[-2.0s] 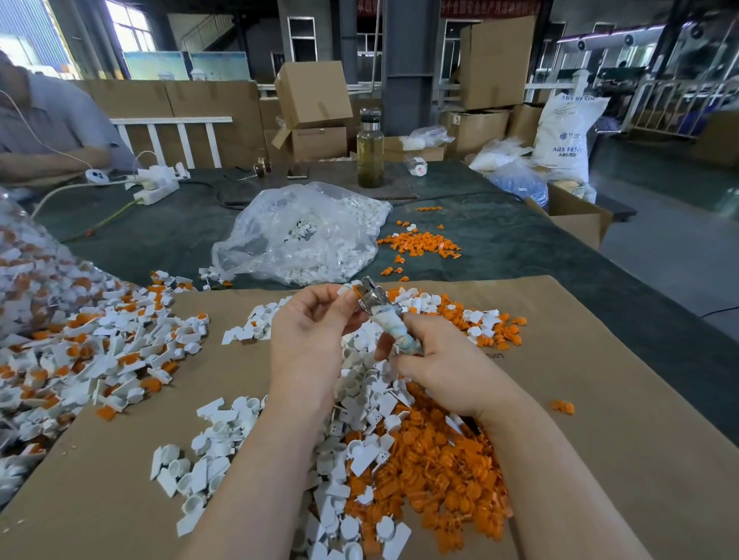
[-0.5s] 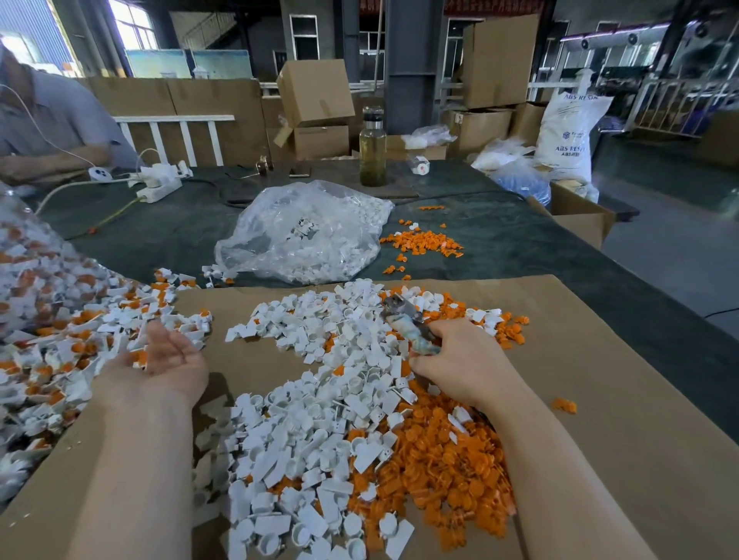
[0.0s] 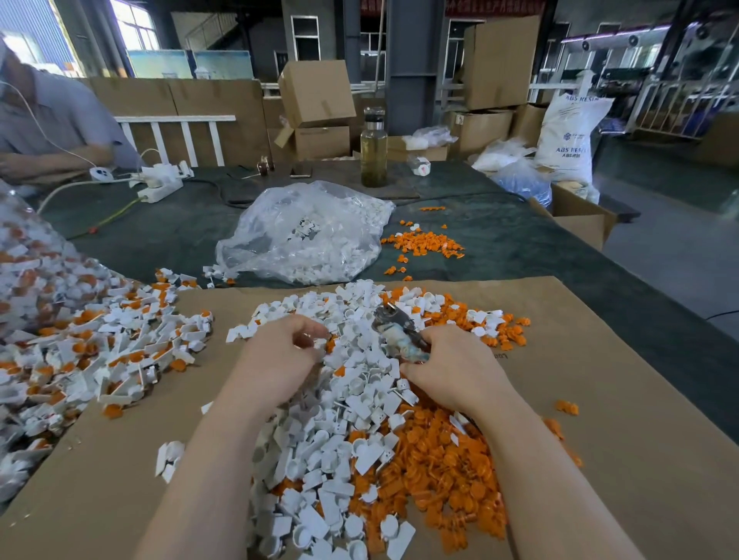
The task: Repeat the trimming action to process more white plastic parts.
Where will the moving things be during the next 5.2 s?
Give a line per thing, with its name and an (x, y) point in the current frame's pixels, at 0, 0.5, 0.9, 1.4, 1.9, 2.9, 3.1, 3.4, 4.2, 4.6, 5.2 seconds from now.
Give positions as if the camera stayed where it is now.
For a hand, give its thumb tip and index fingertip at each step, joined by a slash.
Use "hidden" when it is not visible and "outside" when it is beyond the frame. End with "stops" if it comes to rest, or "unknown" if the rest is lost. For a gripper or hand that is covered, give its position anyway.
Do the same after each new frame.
metal pliers with taped red handle: (401, 336) (403, 331) (429, 312) (443, 282) (438, 276) (440, 275) (440, 275) (442, 273) (427, 278) (411, 310) (414, 288)
white plastic part: hidden hidden (344, 346) (360, 329) (377, 309) (387, 301) (387, 301) (391, 300) (378, 303) (356, 293) (379, 303)
orange plastic cap: hidden hidden hidden hidden (399, 318) (397, 302) (397, 301) (399, 303) (386, 302) (370, 292) (391, 305)
left hand: (321, 346)/(333, 333) (333, 353)/(343, 350) (341, 340)/(351, 337) (385, 311)/(380, 320) (390, 311)/(387, 311) (393, 311)/(391, 305) (393, 306)/(391, 297) (396, 303)/(394, 294) (385, 302)/(385, 300) (364, 295)/(364, 290) (383, 303)/(382, 302)
right hand: (401, 359)/(420, 361) (407, 357)/(421, 358) (420, 343)/(423, 342) (412, 309)/(422, 299) (404, 303)/(414, 295) (404, 295)/(423, 291) (404, 293)/(420, 287) (404, 295)/(420, 285) (405, 305)/(404, 289) (399, 351)/(402, 337) (392, 307)/(397, 299)

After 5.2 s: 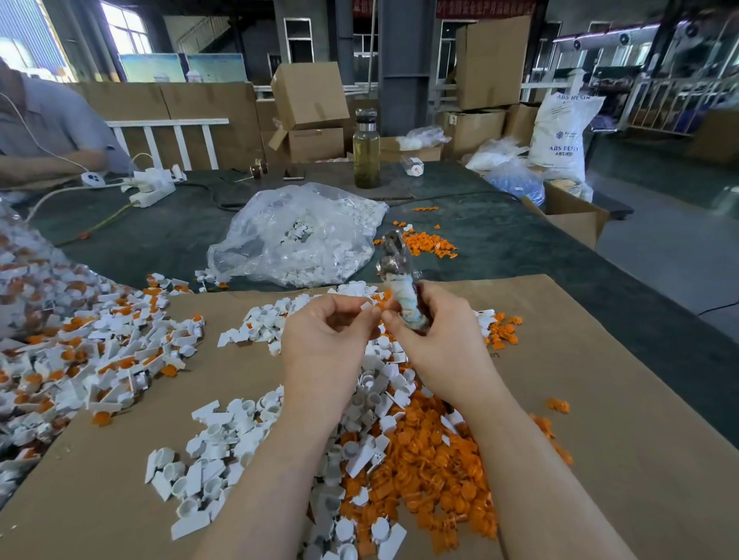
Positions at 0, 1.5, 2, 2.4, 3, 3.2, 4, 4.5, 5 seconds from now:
metal pliers with taped red handle: (403, 289) (385, 320) (390, 316) (420, 306) (409, 366) (405, 360) (416, 333) (399, 345) (410, 309)
white plastic part: (368, 305) (340, 292) (307, 300) hidden hidden hidden hidden hidden hidden
orange plastic cap: (381, 306) (353, 291) (300, 290) hidden hidden hidden hidden hidden hidden
left hand: (372, 305)/(371, 304) (345, 294)/(345, 291) (302, 300)/(304, 295) (166, 347)/(174, 336) (226, 293)/(236, 290) (330, 338)/(323, 325) (380, 385)/(364, 354) (375, 373)/(358, 353) (364, 332)/(354, 319)
right hand: (382, 309)/(387, 301) (375, 355)/(374, 354) (383, 339)/(388, 343) (415, 329)/(427, 341) (408, 404)/(422, 386) (410, 390)/(425, 381) (421, 362)/(433, 360) (402, 361)/(414, 355) (405, 330)/(422, 339)

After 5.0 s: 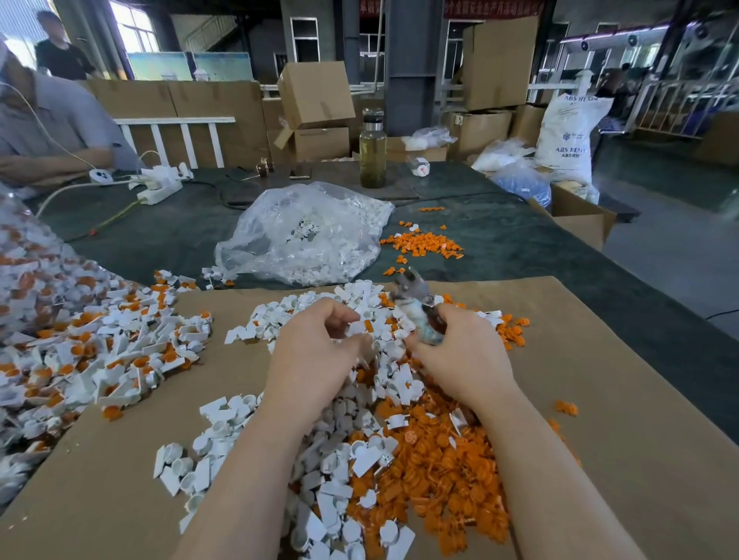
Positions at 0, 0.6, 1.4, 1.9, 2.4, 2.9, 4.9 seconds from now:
metal pliers with taped red handle: (418, 309) (422, 293) (420, 288) (421, 284) (417, 287) (415, 292) (415, 305)
white plastic part: hidden hidden (385, 305) (382, 303) (385, 304) (360, 299) hidden
orange plastic cap: hidden hidden hidden (392, 305) (395, 307) (374, 301) hidden
left hand: (372, 331)/(362, 319) (368, 314)/(367, 296) (389, 304)/(387, 299) (395, 305)/(393, 297) (392, 306)/(395, 298) (366, 300)/(364, 296) unknown
right hand: (412, 330)/(429, 339) (401, 318)/(404, 315) (393, 307)/(399, 313) (395, 301)/(405, 308) (395, 309)/(400, 316) (392, 320)/(390, 316) (407, 333)/(414, 334)

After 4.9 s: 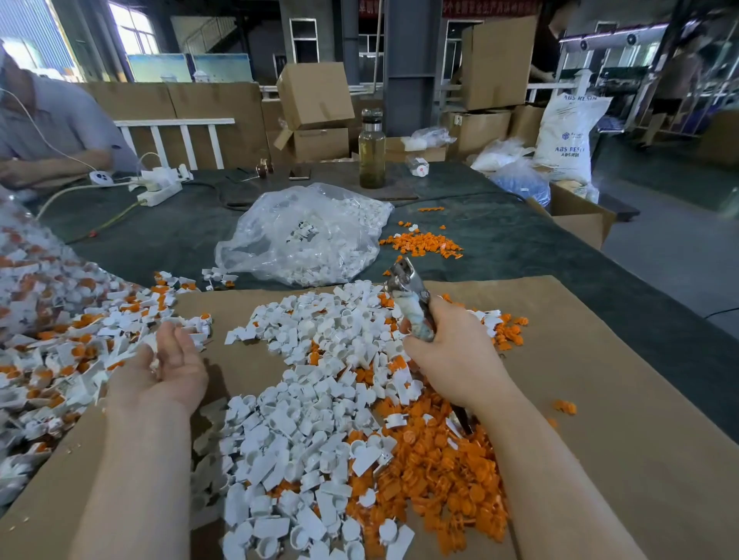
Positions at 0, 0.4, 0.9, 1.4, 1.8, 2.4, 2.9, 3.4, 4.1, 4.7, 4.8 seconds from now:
metal pliers with taped red handle: (413, 305) (390, 313) (364, 303) (420, 299) (440, 313) (427, 320) (423, 299) (422, 276) (428, 263) (415, 261) (417, 259)
white plastic part: hidden hidden hidden hidden hidden hidden hidden (339, 324) (369, 308) (370, 301) (374, 298)
right hand: (406, 332)/(413, 333) (382, 347)/(382, 335) (378, 349)/(362, 296) (427, 325)/(432, 337) (459, 361)/(463, 360) (450, 359)/(453, 359) (420, 329)/(419, 335) (405, 324)/(407, 321) (392, 306)/(401, 309) (393, 296)/(400, 303) (393, 295)/(401, 303)

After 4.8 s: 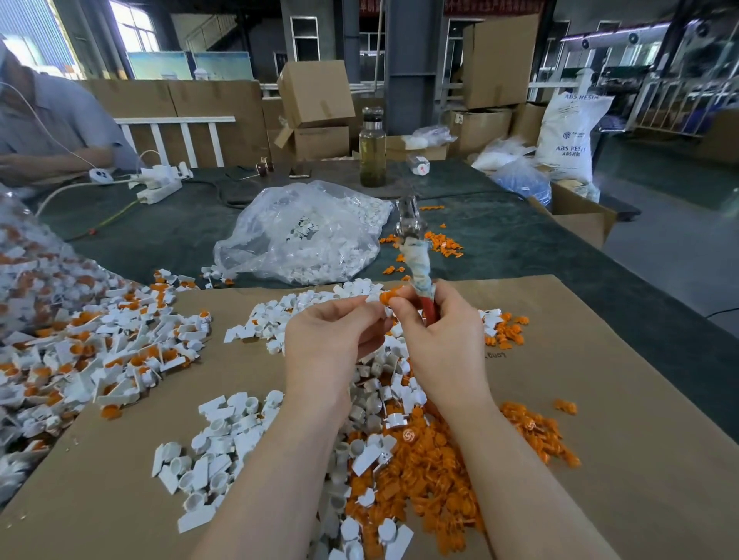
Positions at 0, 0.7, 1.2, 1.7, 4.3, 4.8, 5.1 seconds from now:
metal pliers with taped red handle: (417, 257) (418, 256) (409, 257) (398, 263) (429, 321) (415, 326) (410, 326)
white plastic part: (374, 297) (380, 296) (378, 298) (358, 296) hidden hidden hidden
orange plastic cap: (387, 297) (392, 295) (388, 296) (370, 297) hidden hidden hidden
left hand: (381, 305)/(373, 302) (387, 300)/(384, 299) (382, 300)/(378, 300) (362, 296)/(361, 300) (183, 315)/(182, 300) (328, 345)/(325, 337) (332, 353)/(328, 341)
right hand: (393, 294)/(401, 301) (395, 292)/(406, 301) (388, 294)/(396, 299) (389, 313)/(380, 308) (438, 345)/(453, 355) (426, 349)/(437, 356) (425, 351)/(431, 355)

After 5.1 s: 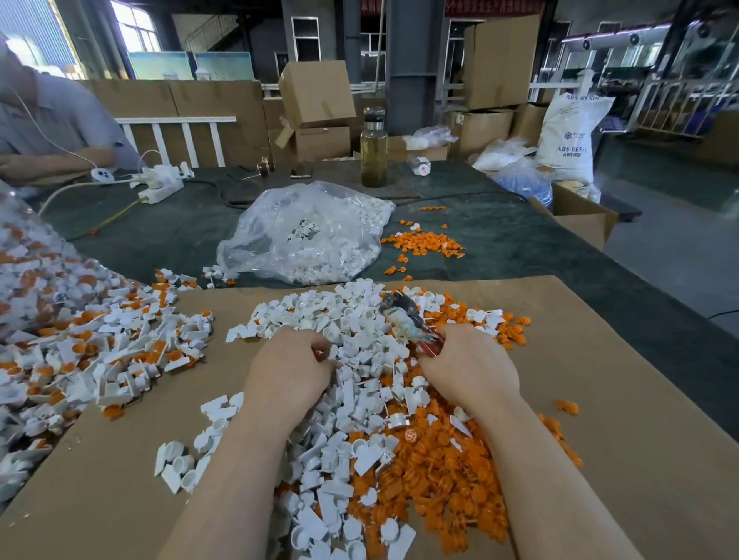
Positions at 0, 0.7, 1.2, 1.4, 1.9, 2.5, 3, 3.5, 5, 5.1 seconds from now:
metal pliers with taped red handle: (412, 326) (433, 274) (430, 261) (425, 260) (414, 261) (407, 262) (405, 268) (391, 308) (432, 313) (424, 322)
white plastic part: hidden (351, 331) (367, 306) (373, 302) (380, 293) (381, 292) (362, 295) (337, 284) hidden hidden
orange plastic cap: hidden hidden hidden hidden (393, 295) (392, 293) (376, 296) (350, 283) hidden hidden
left hand: (334, 353)/(330, 341) (343, 324)/(355, 315) (373, 299)/(378, 310) (373, 303)/(375, 305) (379, 298)/(384, 298) (384, 295)/(387, 298) (367, 292)/(367, 296) (340, 284)/(342, 286) (135, 372)/(149, 350) (131, 369)/(141, 347)
right hand: (426, 351)/(433, 355) (423, 313)/(422, 318) (406, 302)/(408, 306) (400, 298)/(404, 299) (395, 291)/(406, 291) (391, 293)/(399, 291) (390, 322)/(386, 312) (391, 364)/(379, 348) (443, 337)/(450, 354) (434, 349)/(443, 360)

